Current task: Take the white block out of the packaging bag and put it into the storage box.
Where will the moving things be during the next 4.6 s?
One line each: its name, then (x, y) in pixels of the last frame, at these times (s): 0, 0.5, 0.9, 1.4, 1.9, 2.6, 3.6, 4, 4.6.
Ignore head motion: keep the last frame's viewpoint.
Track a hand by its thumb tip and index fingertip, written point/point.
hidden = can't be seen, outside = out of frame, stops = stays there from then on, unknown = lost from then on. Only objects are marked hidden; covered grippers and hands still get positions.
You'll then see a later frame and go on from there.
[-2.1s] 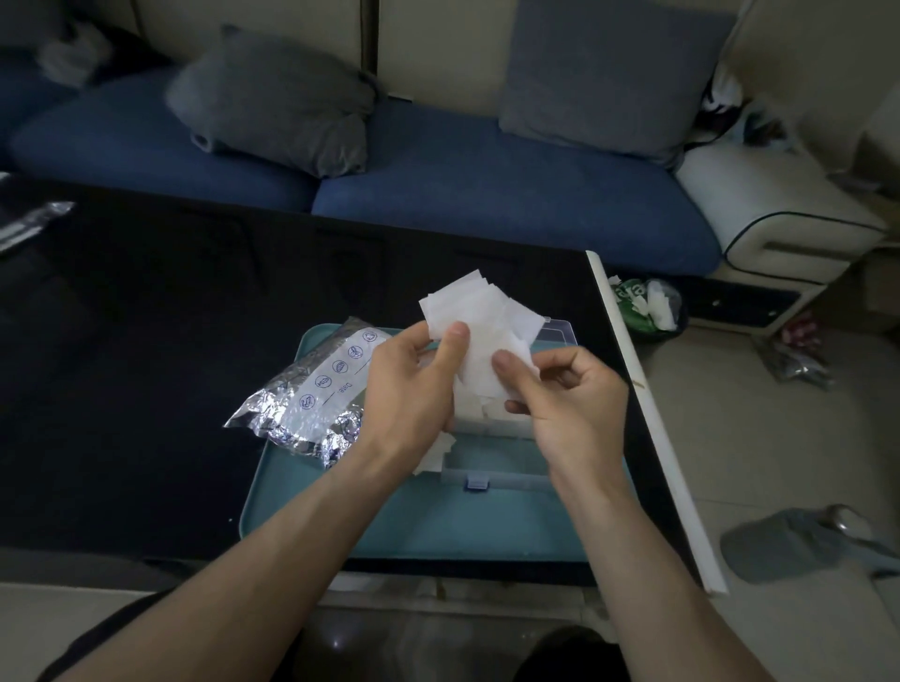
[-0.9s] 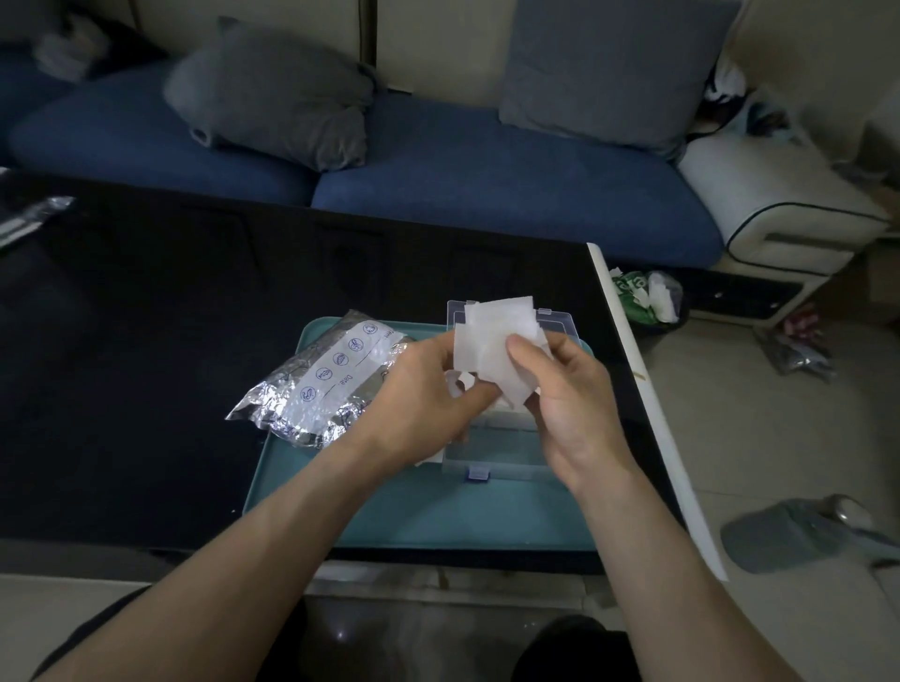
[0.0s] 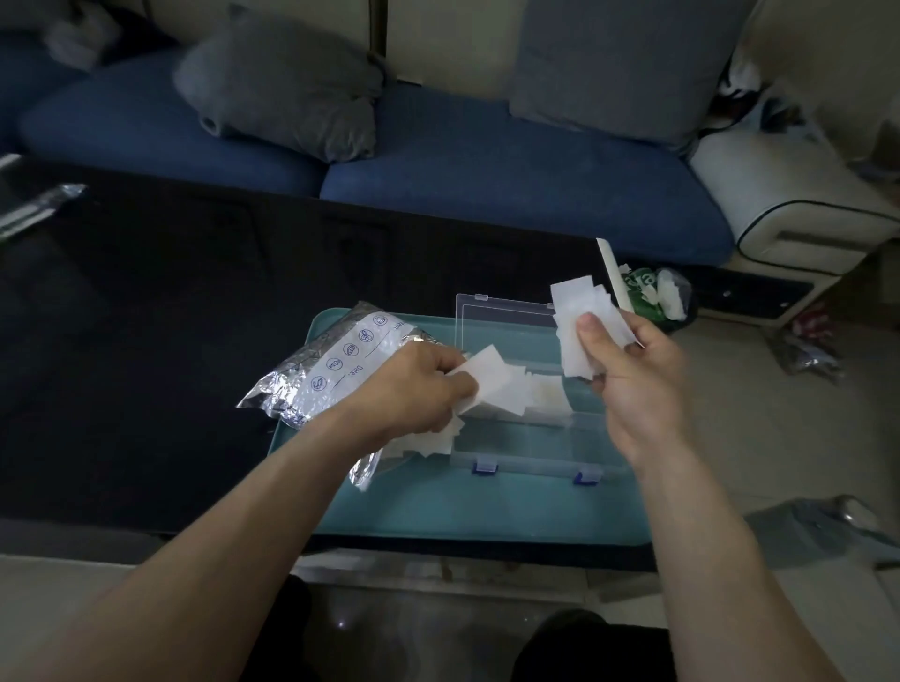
stack of white square pads: (588, 323) (523, 383) (537, 395) (539, 395) (485, 429) (493, 421) (514, 383) (507, 405) (487, 454)
left hand: (467, 384)/(477, 397) (482, 368)/(486, 377) (476, 391)/(477, 403) (486, 344)/(487, 403) (497, 365)/(523, 426) (522, 389)/(526, 413) (488, 357)/(504, 375) (501, 361)/(510, 387) (490, 355)/(505, 398)
right hand: (577, 321)/(586, 308) (530, 386)/(525, 377) (549, 398)/(537, 376) (539, 405)/(533, 361) (497, 424)/(497, 389) (508, 402)/(533, 372) (550, 373)/(566, 349) (519, 390)/(517, 373) (492, 440)/(484, 424)

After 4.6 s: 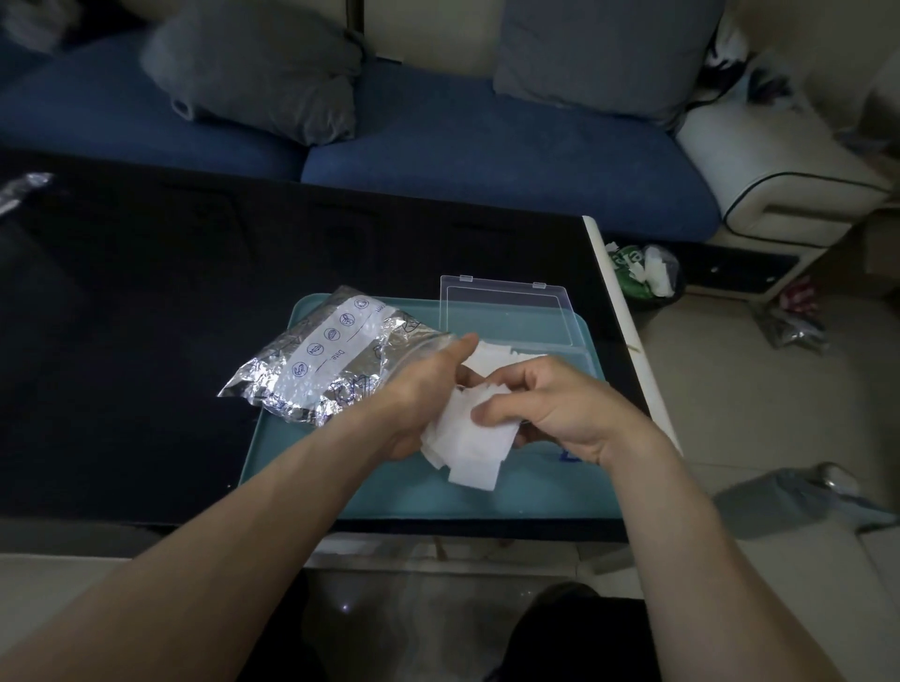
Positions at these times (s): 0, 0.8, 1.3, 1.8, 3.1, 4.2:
stack of white square pads: (471, 433) (467, 412) (465, 406) (450, 407) (467, 400) (465, 386)
left hand: (472, 334)/(488, 377) (473, 358)/(481, 379) (482, 350)/(509, 377) (486, 356)/(493, 370) (516, 377)/(528, 369) (506, 348)/(520, 357)
right hand: (475, 420)/(467, 404) (477, 396)/(493, 370) (487, 390)/(491, 366) (509, 351)/(517, 339) (434, 438)/(444, 342) (464, 384)/(481, 321)

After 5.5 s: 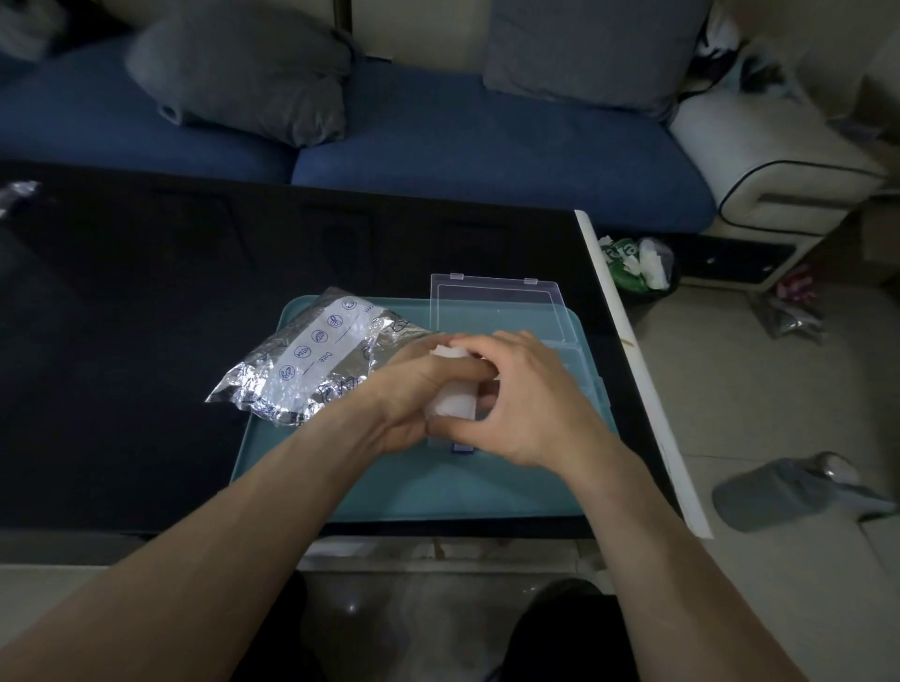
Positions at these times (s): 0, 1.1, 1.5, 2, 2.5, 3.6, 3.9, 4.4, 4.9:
stack of white square pads: (454, 392) (469, 392) (473, 399) (558, 342) (522, 363) stops
stack of white square pads: hidden hidden hidden hidden hidden (408, 377) (384, 372) (379, 366) (375, 368)
silver foil packaging bag: (318, 359) (318, 359) (318, 359) (318, 359) (318, 359) (301, 358) (293, 359) (311, 376) (318, 377)
left hand: (500, 377)/(501, 358) (501, 411)/(514, 394) (498, 457)/(501, 437) (484, 386)/(486, 379) (483, 409)/(481, 379) (361, 376)/(395, 317) (353, 361)/(381, 310) (359, 363)/(388, 321) (381, 345)/(378, 332)
right hand: (426, 430)/(441, 342) (434, 443)/(448, 361) (477, 427)/(467, 381) (566, 331)/(551, 310) (531, 355)/(551, 333) (405, 398)/(405, 339) (396, 400)/(382, 346) (367, 380)/(366, 371) (364, 420)/(348, 408)

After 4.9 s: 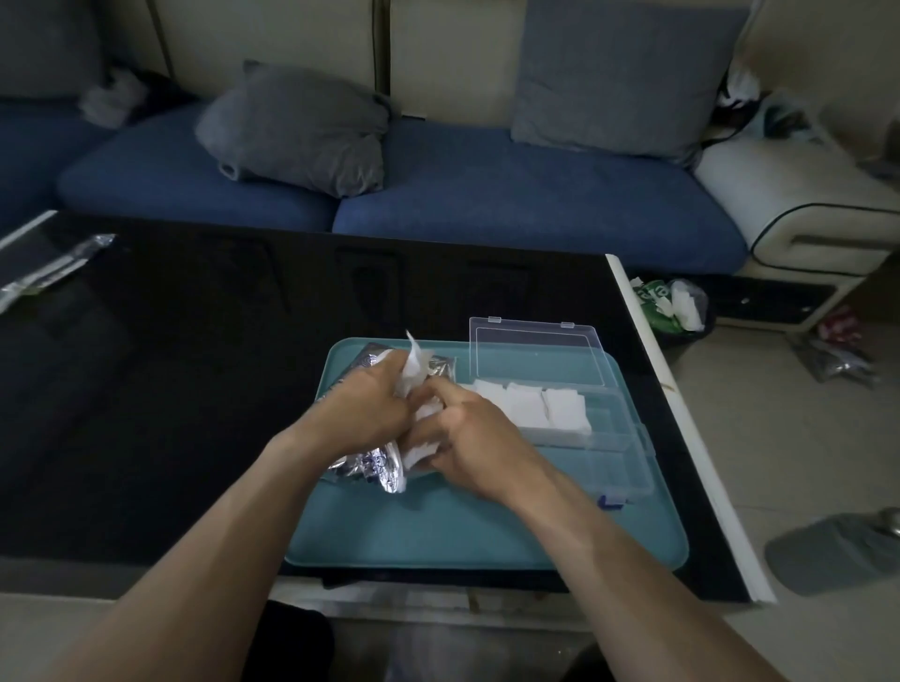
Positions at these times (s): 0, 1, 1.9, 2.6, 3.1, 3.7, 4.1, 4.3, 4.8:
stack of white square pads: (422, 411) (524, 345) (475, 362) (476, 360) (474, 355) (477, 350) (467, 346) (469, 349) (477, 352)
silver foil packaging bag: (368, 419) (343, 413) stops
left hand: (428, 389)/(424, 375) (444, 365)/(449, 344) (470, 360)/(477, 363) (475, 362)/(471, 366) (471, 342)/(480, 356) (480, 342)/(480, 348) (477, 348)/(474, 344) (471, 348)/(462, 347) (480, 346)/(485, 348)
right hand: (410, 463)/(395, 451) (538, 334)/(530, 341) (522, 373)/(532, 370) (531, 353)/(530, 357) (489, 386)/(523, 347) (500, 377)/(517, 368) (511, 371)/(530, 360) (522, 366)/(536, 347) (518, 375)/(525, 371)

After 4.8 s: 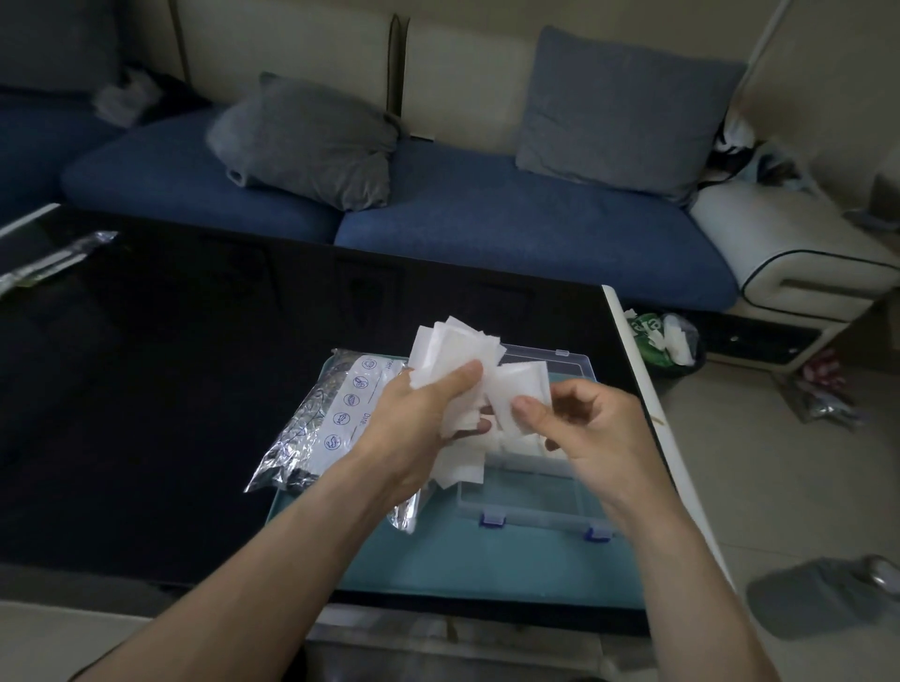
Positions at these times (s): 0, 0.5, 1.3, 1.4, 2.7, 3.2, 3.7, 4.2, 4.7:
stack of white square pads: (475, 377) (486, 382) (487, 387) (488, 377) (499, 384) (486, 404) (473, 383) (492, 410) (484, 427)
left hand: (479, 371)/(483, 373) (487, 414)/(489, 405) (458, 384)/(470, 391) (446, 375)/(462, 381) (455, 381)/(467, 394) (453, 390)/(468, 399) (456, 365)/(465, 366) (469, 394)/(467, 392) (466, 390)/(479, 413)
right hand: (514, 403)/(521, 398) (494, 390)/(485, 400) (517, 389)/(521, 397) (530, 379)/(523, 378) (531, 377)/(521, 363) (509, 407)/(495, 408) (487, 401)/(505, 399) (516, 424)/(513, 398) (484, 450)/(495, 415)

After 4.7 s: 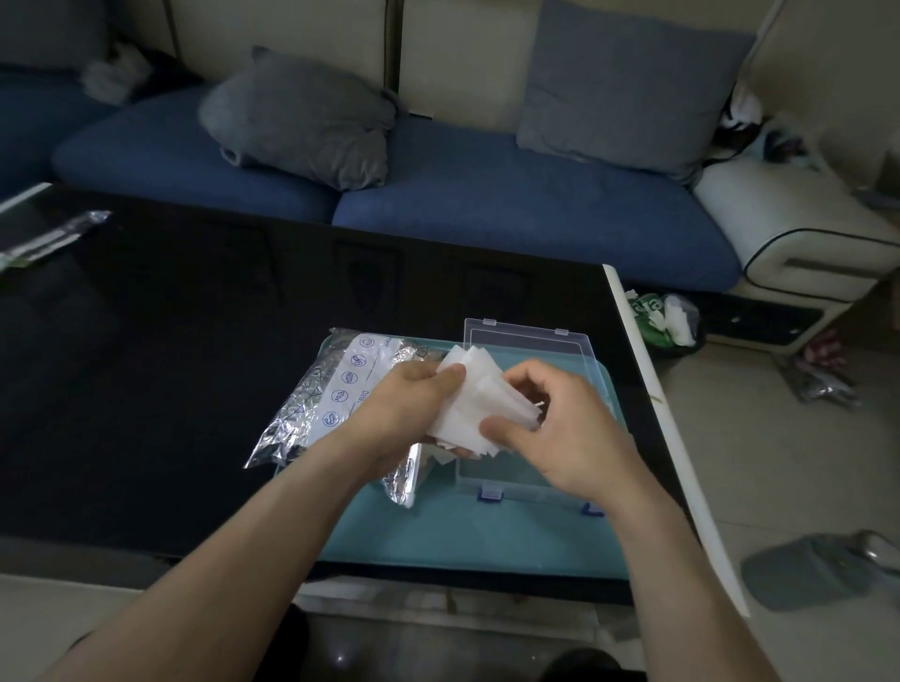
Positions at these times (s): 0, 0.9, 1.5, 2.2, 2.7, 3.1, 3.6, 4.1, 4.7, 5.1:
stack of white square pads: (481, 402) (490, 413) (548, 368) (519, 400) (552, 396) (546, 401) (488, 424) (486, 422) (482, 434) (482, 456)
small bunch of white pads: hidden hidden (462, 392) (453, 420) (426, 372) (412, 376) (393, 381) stops
left hand: (463, 366)/(476, 389) (475, 428)/(473, 433) (455, 389)/(459, 403) (462, 413)/(461, 402) (417, 366)/(408, 359) (425, 329)/(415, 312) (516, 387)/(538, 401) (539, 414)/(534, 412) (530, 427)/(534, 413) (516, 470)/(511, 413)
right hand: (482, 425)/(493, 390) (491, 437)/(513, 378) (537, 373)/(538, 347) (491, 401)/(493, 384) (509, 396)/(528, 382) (504, 403)/(521, 387) (515, 390)/(497, 349) (462, 472)/(480, 384) (447, 488)/(466, 389) (455, 521)/(467, 410)

